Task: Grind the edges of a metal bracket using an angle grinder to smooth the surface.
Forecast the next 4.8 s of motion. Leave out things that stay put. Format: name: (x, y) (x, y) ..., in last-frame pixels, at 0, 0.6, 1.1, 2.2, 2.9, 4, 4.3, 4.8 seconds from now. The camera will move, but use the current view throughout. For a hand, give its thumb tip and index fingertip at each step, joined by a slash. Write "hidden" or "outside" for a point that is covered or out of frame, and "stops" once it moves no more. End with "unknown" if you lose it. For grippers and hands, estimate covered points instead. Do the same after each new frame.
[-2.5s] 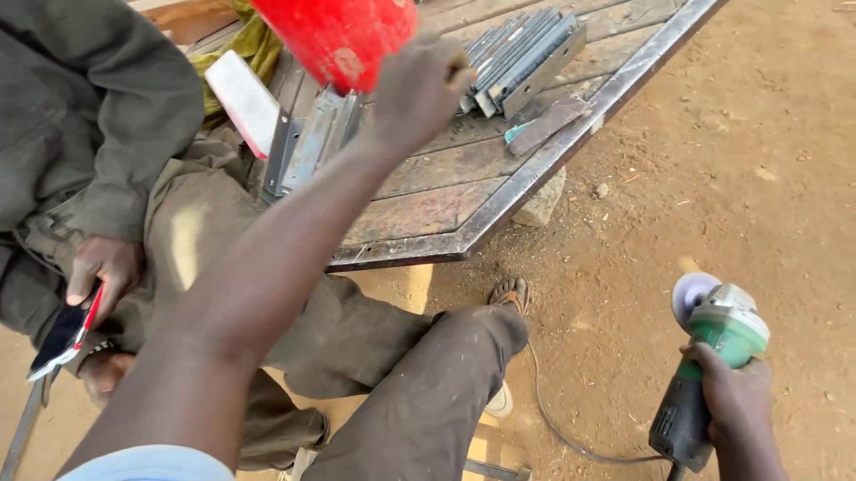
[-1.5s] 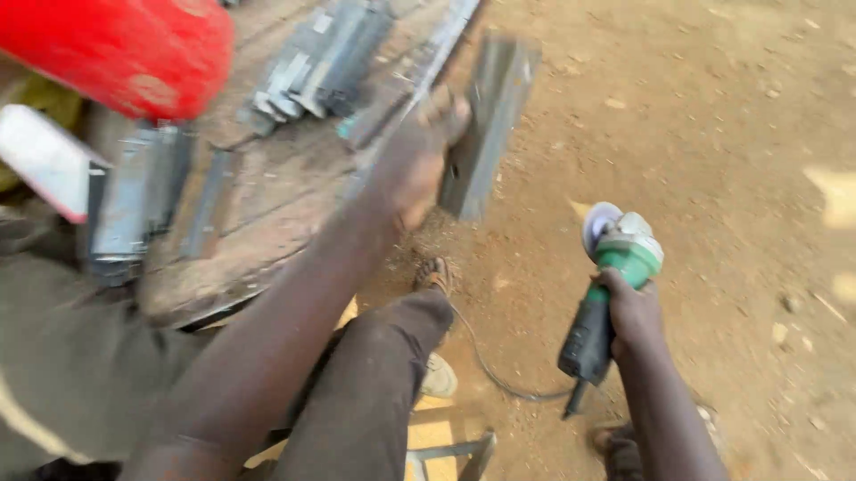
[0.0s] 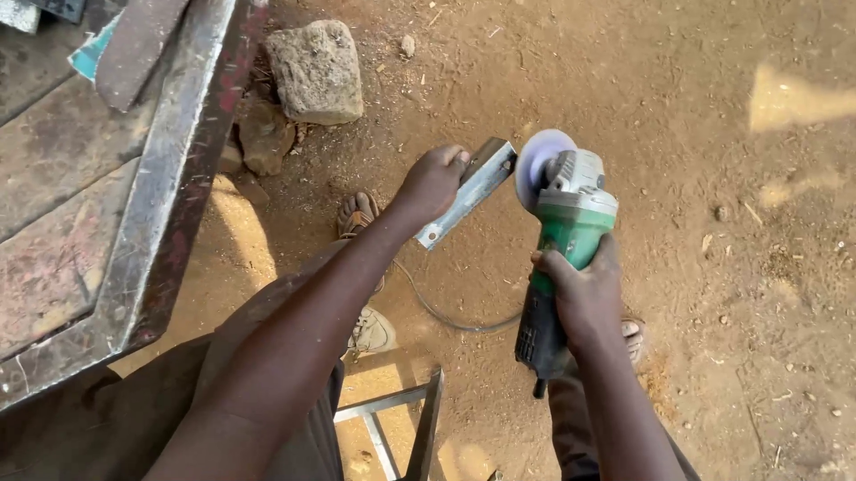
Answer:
metal angle bracket with holes: (467, 194) (458, 166) (476, 181) (472, 166) (475, 166) (486, 186) (472, 169) (432, 203)
left hand: (461, 156)/(473, 166) (460, 159)/(463, 136) (467, 171)/(481, 161) (460, 156)/(477, 161) (464, 145)/(478, 151) (485, 157)/(489, 191) (467, 141)/(471, 172) (434, 189)/(435, 202)
right hand: (535, 253)/(574, 245) (539, 245)/(571, 243) (531, 252)/(576, 243) (531, 255)/(573, 243) (534, 250)/(569, 244) (532, 248)/(576, 236) (545, 251)/(588, 245) (550, 270)/(599, 244)

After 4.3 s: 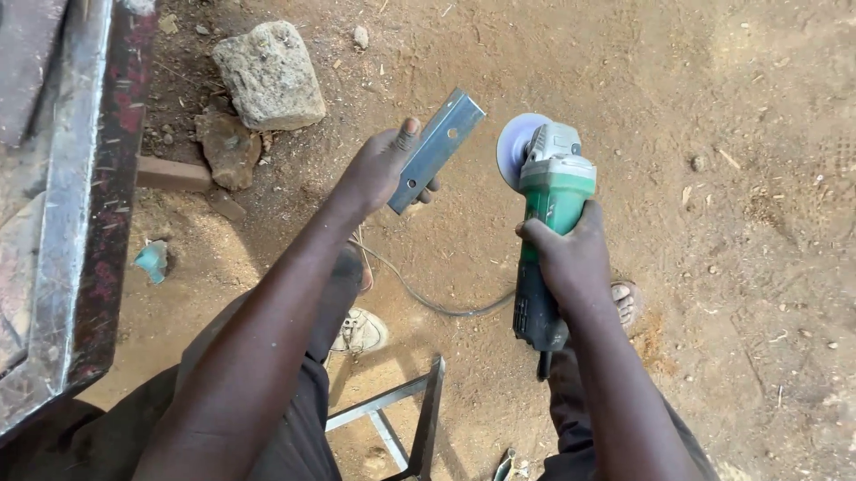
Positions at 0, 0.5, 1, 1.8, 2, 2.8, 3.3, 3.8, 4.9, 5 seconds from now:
green angle grinder: (552, 223) (557, 224) (529, 241) (552, 235) (562, 236) (532, 249) (531, 248) (543, 241) (533, 244) (536, 245)
metal angle bracket with holes: (436, 151) (405, 192) (407, 194) (414, 169) (415, 169) (414, 184) (414, 187) (419, 172) (411, 164) (408, 163)
left hand: (424, 121)/(437, 154) (405, 177)/(409, 191) (410, 191)/(412, 189) (406, 169)/(419, 160) (409, 164)/(421, 153) (415, 171)/(420, 174) (420, 174)/(423, 178) (417, 161)/(423, 165) (408, 145)/(419, 146) (406, 145)/(414, 145)
right hand: (523, 226)/(568, 213) (529, 243)/(577, 210) (509, 268)/(548, 219) (523, 248)/(566, 221) (534, 240)/(571, 229) (499, 262)/(526, 244) (507, 262)/(536, 239) (524, 248)/(542, 230) (522, 257)/(523, 231) (526, 254)/(530, 233)

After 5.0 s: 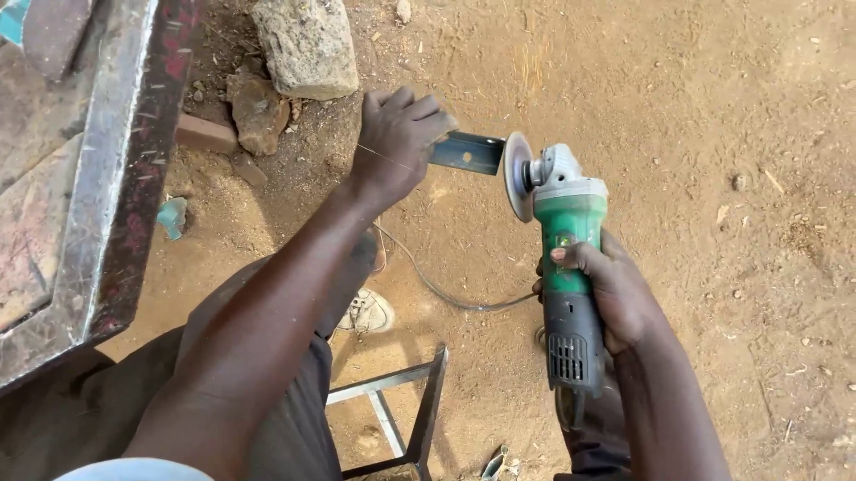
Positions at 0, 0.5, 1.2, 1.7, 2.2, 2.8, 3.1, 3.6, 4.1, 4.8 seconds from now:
green angle grinder: (570, 249) (569, 248) (562, 242) (563, 238) (561, 231) (551, 227) (547, 228) (543, 226) (544, 230) (560, 228)
metal angle bracket with holes: (445, 148) (448, 155) (446, 138) (452, 135) (452, 128) (465, 151) (466, 154) (466, 155) (465, 140) (459, 165)
left hand: (446, 129)/(453, 130) (449, 129)/(463, 139) (447, 125)/(454, 120) (449, 123)/(456, 118) (443, 102)/(455, 114) (451, 112)/(458, 148) (456, 114)/(461, 156) (462, 113)/(468, 148) (456, 97)/(457, 143) (472, 129)/(473, 162)
right hand: (559, 257)/(564, 235) (558, 255)/(562, 233) (550, 253)/(556, 227) (550, 248)/(556, 223) (541, 240)/(557, 225) (533, 239)/(545, 222) (523, 238)/(543, 222) (520, 237)/(543, 220) (520, 239)/(540, 222) (534, 241)/(557, 217)

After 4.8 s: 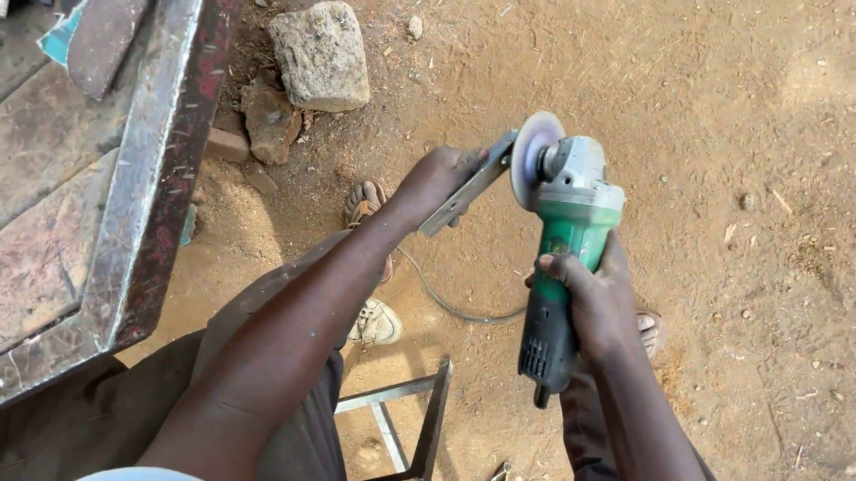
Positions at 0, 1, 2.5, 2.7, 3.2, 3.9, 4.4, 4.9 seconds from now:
green angle grinder: (568, 250) (580, 250) (538, 275) (522, 282) (533, 278) (562, 256) (567, 265) (577, 263)
metal angle bracket with holes: (469, 184) (468, 168) (401, 113) (414, 120) (394, 117) (416, 154) (410, 145) (439, 154)
left hand: (484, 151)/(483, 182) (483, 131)/(471, 170) (353, 34)/(389, 60) (367, 43)/(401, 69) (329, 56)/(369, 65) (377, 78)/(399, 98) (377, 55)/(345, 90) (472, 98)/(441, 92)
right hand: (543, 262)/(566, 239) (550, 251)/(581, 237) (528, 288)/(531, 258) (514, 298)/(514, 265) (509, 297)/(537, 271) (532, 267)/(576, 255) (548, 265)/(569, 256) (556, 261)/(579, 255)

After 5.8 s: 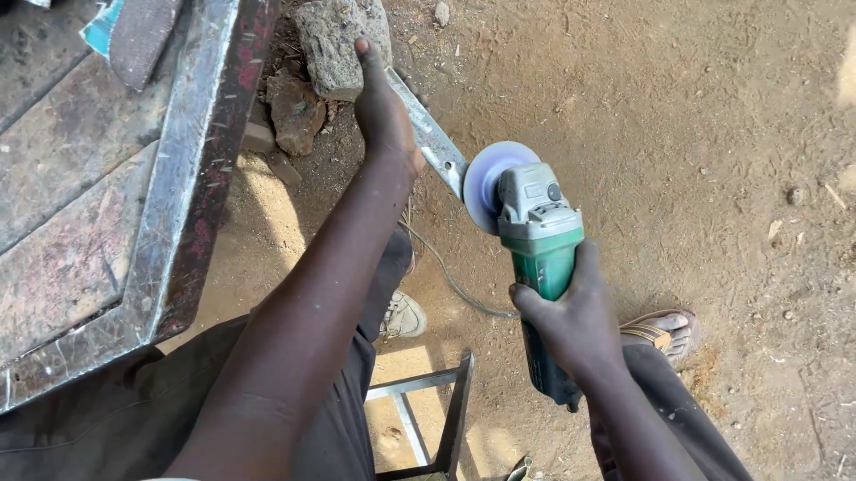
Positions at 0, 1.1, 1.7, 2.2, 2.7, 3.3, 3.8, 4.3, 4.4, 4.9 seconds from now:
green angle grinder: (543, 269) (545, 272) (548, 267) (556, 267) (556, 268) (542, 269) (535, 281) (590, 261) (600, 259) (615, 249)
metal angle bracket with holes: (423, 131) (415, 121) (423, 120) (422, 121) (423, 123) (421, 123) (412, 115) (415, 134) (408, 133) (429, 112)
left hand: (360, 44)/(411, 70) (341, 32)/(361, 49) (377, 37)/(411, 42) (379, 41)/(401, 43) (378, 45)/(400, 50) (382, 48)/(399, 55) (370, 54)/(373, 58) (383, 22)/(406, 59) (357, 21)/(399, 77) (397, 41)/(442, 74)
right hand: (517, 290)/(557, 267) (518, 289)/(557, 263) (523, 287)/(551, 248) (530, 284)/(562, 230) (529, 287)/(559, 231) (519, 287)/(545, 241) (511, 301)/(541, 278) (567, 268)/(590, 248) (578, 264)/(606, 251) (596, 253)/(621, 241)

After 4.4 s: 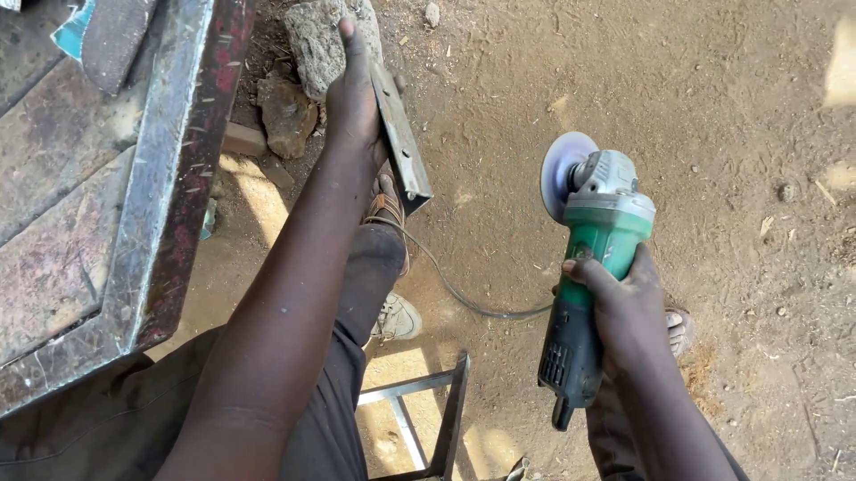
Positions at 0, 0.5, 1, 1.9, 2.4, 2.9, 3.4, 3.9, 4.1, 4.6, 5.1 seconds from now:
green angle grinder: (594, 259) (609, 250) (562, 257) (518, 282) (523, 277) (545, 266) (525, 274) (537, 265) (528, 267) (526, 269) (521, 271)
metal angle bracket with holes: (399, 135) (420, 114) (415, 106) (414, 117) (401, 105) (402, 111) (406, 106) (409, 96) (407, 84) (418, 96) (426, 104)
left hand: (345, 23)/(389, 79) (386, 42)/(433, 75) (386, 48)/(392, 65) (387, 54)/(398, 56) (369, 44)/(377, 59) (376, 45)/(375, 68) (378, 32)/(370, 52) (340, 41)/(376, 53) (368, 29)/(387, 50) (392, 43)/(404, 73) (410, 50)/(420, 71)
right hand: (572, 265)/(600, 252) (590, 253)/(615, 241) (545, 268)/(558, 246) (495, 300)/(518, 242) (498, 296)/(527, 267) (519, 281)/(552, 243) (502, 296)/(525, 226) (519, 281)/(540, 244) (507, 287)/(529, 244) (501, 288)/(531, 236) (493, 289)/(528, 231)

